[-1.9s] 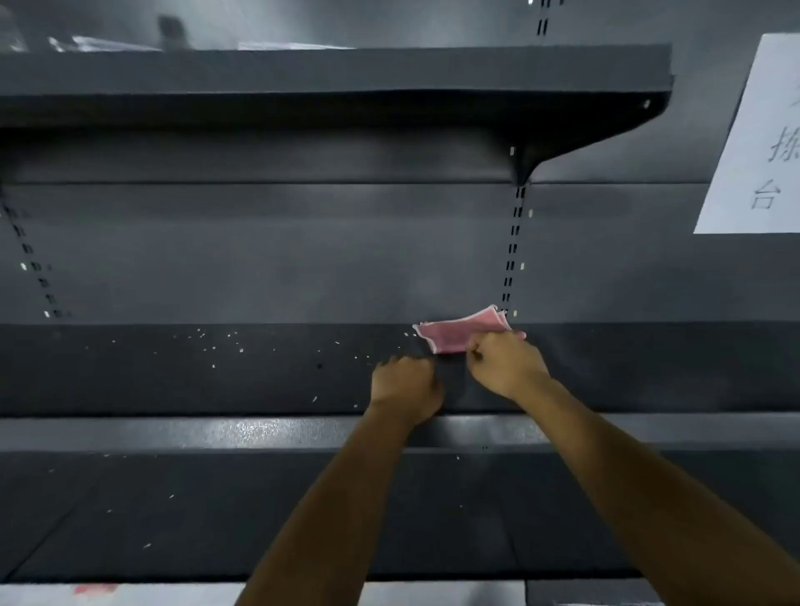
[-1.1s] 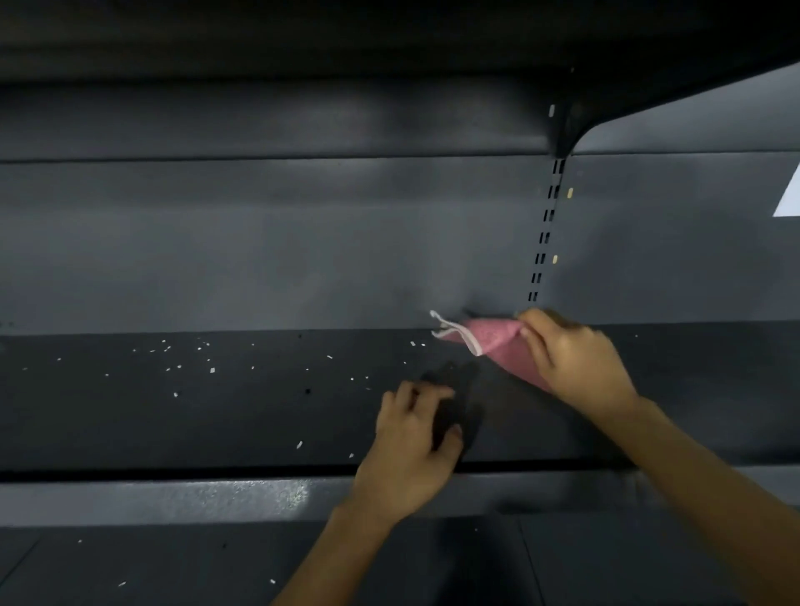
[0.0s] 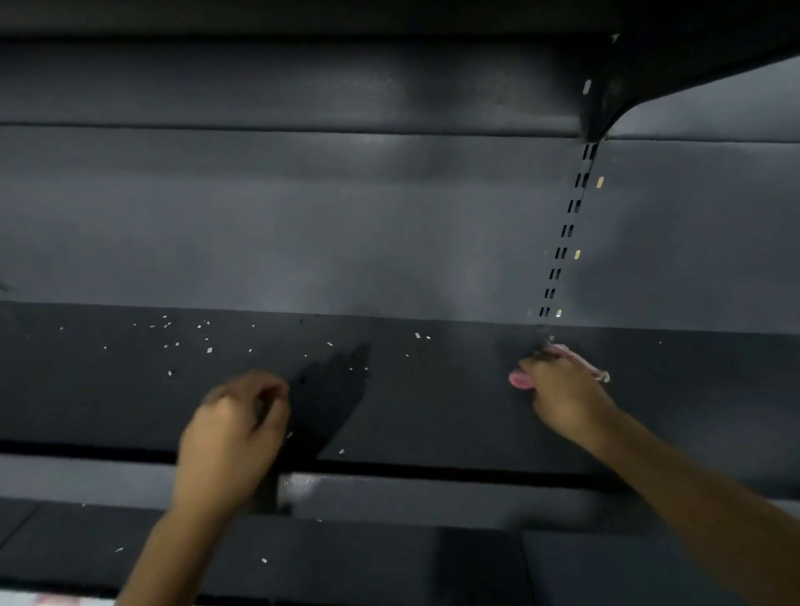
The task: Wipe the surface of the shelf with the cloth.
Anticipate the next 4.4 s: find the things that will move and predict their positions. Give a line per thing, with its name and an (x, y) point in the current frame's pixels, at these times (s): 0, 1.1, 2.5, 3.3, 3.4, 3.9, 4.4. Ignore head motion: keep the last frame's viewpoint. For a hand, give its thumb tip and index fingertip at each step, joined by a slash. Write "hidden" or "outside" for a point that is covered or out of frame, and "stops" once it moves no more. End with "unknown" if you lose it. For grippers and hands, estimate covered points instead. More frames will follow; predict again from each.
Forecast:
pink cloth: (550, 365) (385, 331) (518, 399) (361, 356) (480, 367) (294, 385) (367, 342)
left hand: (276, 399)/(286, 393) (246, 419)/(255, 414) (221, 440)/(233, 443) (148, 401)/(145, 418) (148, 401)/(144, 416) (148, 403)/(145, 415) (98, 403)/(94, 408)
right hand: (544, 383)/(522, 375) (393, 343)/(379, 344) (526, 421)/(491, 377) (365, 364)/(351, 334) (473, 369)/(473, 349) (307, 374)/(309, 388) (377, 351)/(363, 354)

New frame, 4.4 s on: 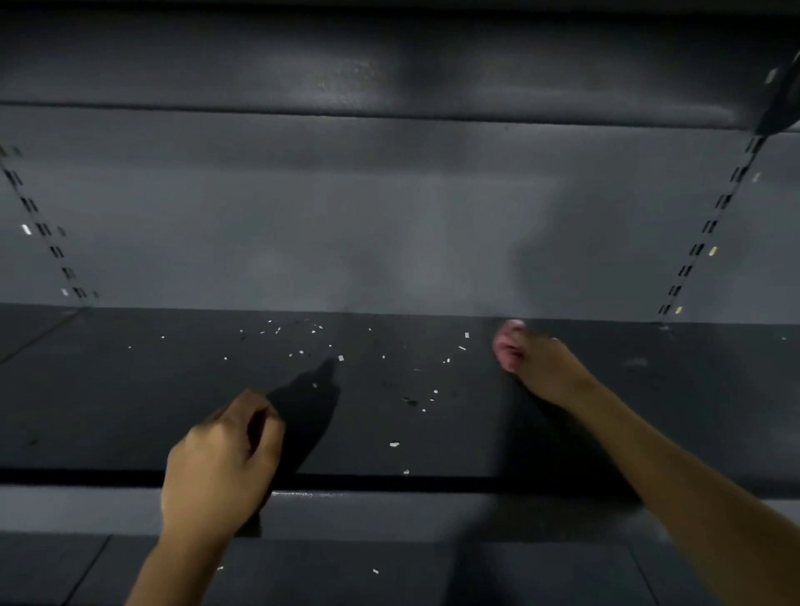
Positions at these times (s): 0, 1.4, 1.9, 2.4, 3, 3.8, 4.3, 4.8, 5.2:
pink cloth: (509, 346) hidden (356, 365) (346, 458) (322, 469) (436, 369) (283, 324) (304, 323) (318, 324)
left hand: (267, 424)/(271, 430) (265, 425)/(265, 445) (261, 444)/(253, 469) (244, 451)/(239, 473) (244, 458)/(243, 471) (255, 454)/(247, 471) (162, 448)/(156, 454) (144, 441)/(117, 452) (136, 457)/(125, 467)

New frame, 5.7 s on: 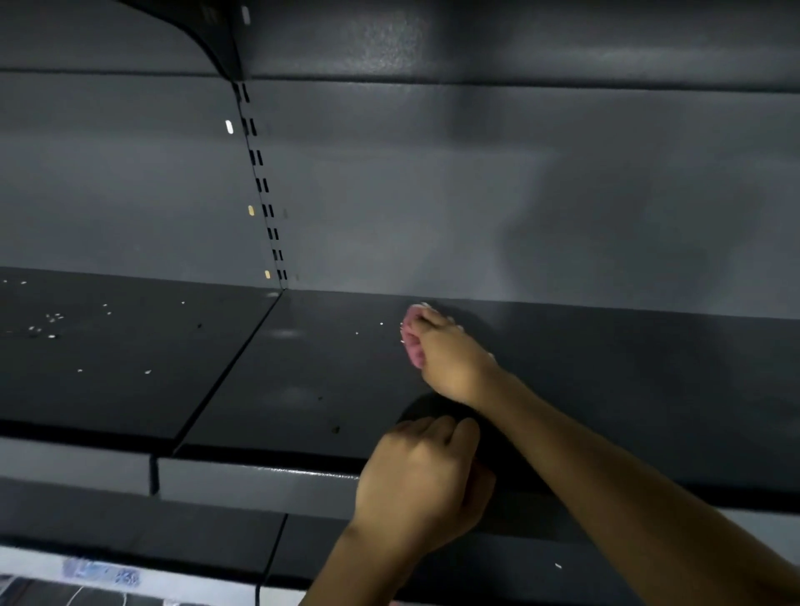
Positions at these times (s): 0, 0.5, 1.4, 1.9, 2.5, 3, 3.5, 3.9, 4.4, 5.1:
pink cloth: (416, 335) (403, 460) (354, 329) (360, 354) (416, 393) (565, 340) (395, 311) (540, 356) (379, 309) (310, 334)
left hand: (472, 464)/(458, 466) (311, 437)/(302, 462) (289, 442)/(288, 459) (291, 443)/(288, 462) (291, 442)/(292, 458) (291, 442)/(292, 460) (275, 477)/(276, 475) (245, 473)/(235, 469) (269, 483)/(267, 459) (242, 450)/(233, 458)
right hand: (429, 355)/(409, 350) (437, 455)/(383, 462) (360, 327)/(331, 317) (381, 354)/(344, 348) (431, 396)/(396, 394) (580, 348)/(558, 342) (400, 312)/(382, 310) (530, 350)/(541, 353) (379, 312)/(377, 310) (312, 338)/(308, 332)

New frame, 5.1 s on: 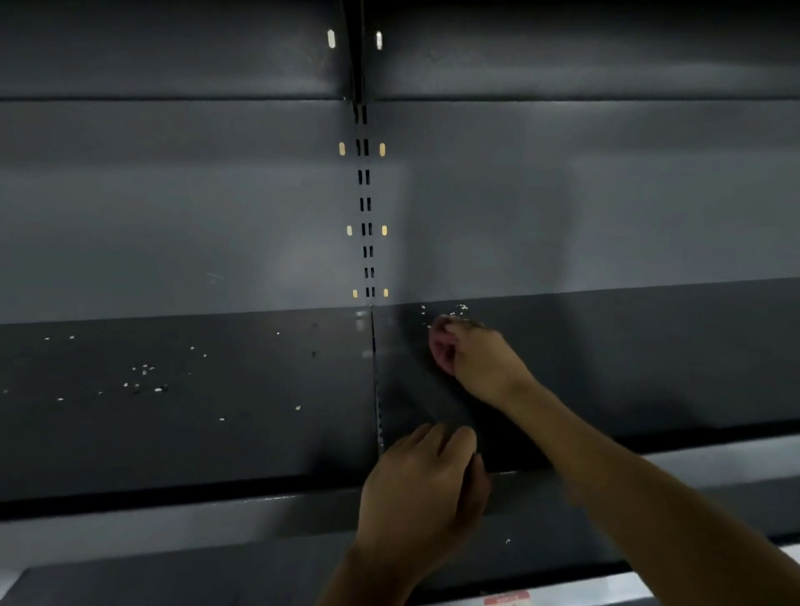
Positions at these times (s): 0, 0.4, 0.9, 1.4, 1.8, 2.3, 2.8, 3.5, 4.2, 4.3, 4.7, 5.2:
pink cloth: (442, 344) (555, 355) (527, 317) (432, 307) (432, 357) (458, 310) (315, 328) (333, 327) (265, 377) (259, 368) (265, 430) (227, 493)
left hand: (477, 459)/(464, 469) (363, 444)/(358, 470) (366, 448)/(361, 472) (366, 450)/(356, 475) (375, 457)/(368, 463) (375, 458)/(366, 474) (372, 459)/(362, 477) (377, 460)/(364, 479) (261, 495)/(267, 500) (223, 500)/(234, 501) (145, 501)/(150, 517) (97, 530)/(119, 504)
right hand: (450, 347)/(437, 343) (551, 357)/(548, 348) (522, 314)/(515, 320) (441, 310)/(421, 311) (438, 367)/(426, 334) (455, 309)/(450, 315) (324, 319)/(317, 338) (348, 333)/(333, 338) (282, 383)/(259, 370) (275, 366)/(246, 363) (272, 433)/(245, 398) (258, 487)/(174, 493)

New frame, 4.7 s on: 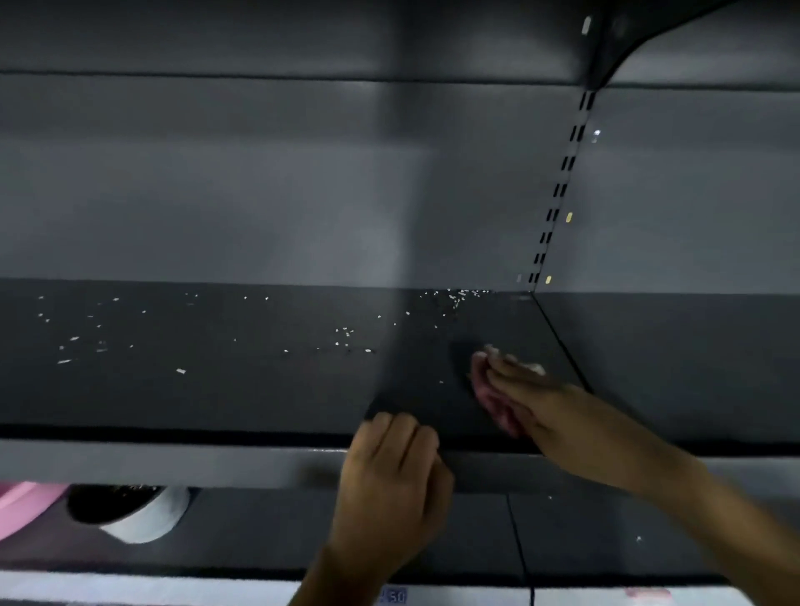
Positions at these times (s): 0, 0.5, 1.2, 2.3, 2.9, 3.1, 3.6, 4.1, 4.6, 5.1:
pink cloth: (496, 395) (517, 444) (531, 328) (487, 305) (407, 298) (321, 303) (444, 302) (333, 290) (350, 342) (374, 417)
left hand: (424, 444)/(421, 460) (383, 465)/(384, 446) (393, 414)/(379, 441) (391, 417)/(377, 441) (395, 420)/(379, 441) (395, 424)/(379, 443) (394, 419)/(376, 441) (398, 418)/(376, 442) (396, 422)/(380, 442) (285, 435)/(279, 452)
right hand: (506, 398)/(471, 364) (531, 443)/(477, 437) (539, 326)/(516, 333) (488, 303)/(481, 308) (403, 295)/(404, 300) (333, 298)/(324, 316) (447, 306)/(442, 304) (339, 286)/(328, 296) (360, 346)/(342, 337) (378, 414)/(343, 397)

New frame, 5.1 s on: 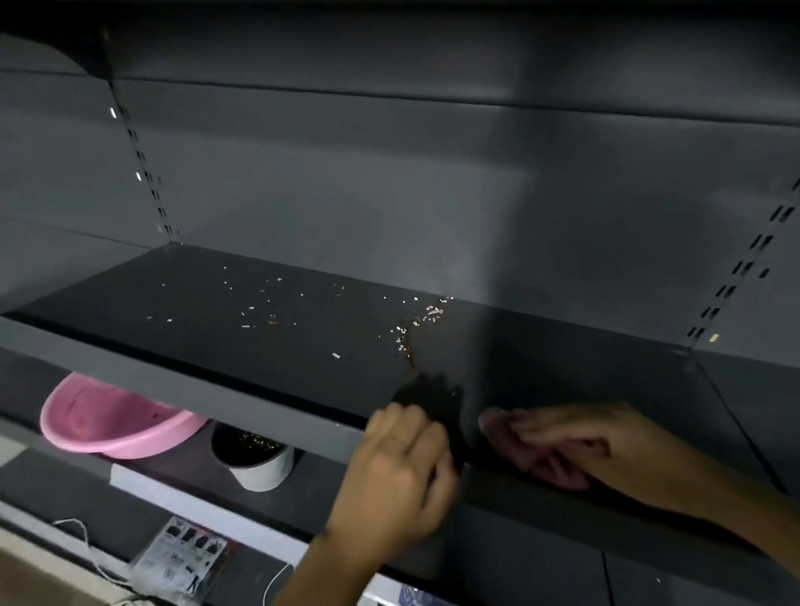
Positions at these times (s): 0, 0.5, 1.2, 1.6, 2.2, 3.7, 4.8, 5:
pink cloth: (535, 450) (401, 360) (312, 353) (486, 351) (394, 308) (315, 286) (286, 303) (292, 375)
left hand: (442, 443)/(432, 457) (422, 434)/(414, 451) (322, 404)/(323, 411) (302, 385)/(300, 390) (294, 390)/(296, 396) (307, 400)/(305, 399) (288, 413)/(288, 403) (275, 412)/(289, 401)
right hand: (534, 447)/(508, 422) (420, 362)/(392, 357) (325, 377)/(307, 361) (495, 349)/(477, 333) (398, 303)/(385, 299) (321, 289)/(311, 286) (297, 307)/(274, 283) (298, 384)/(265, 361)

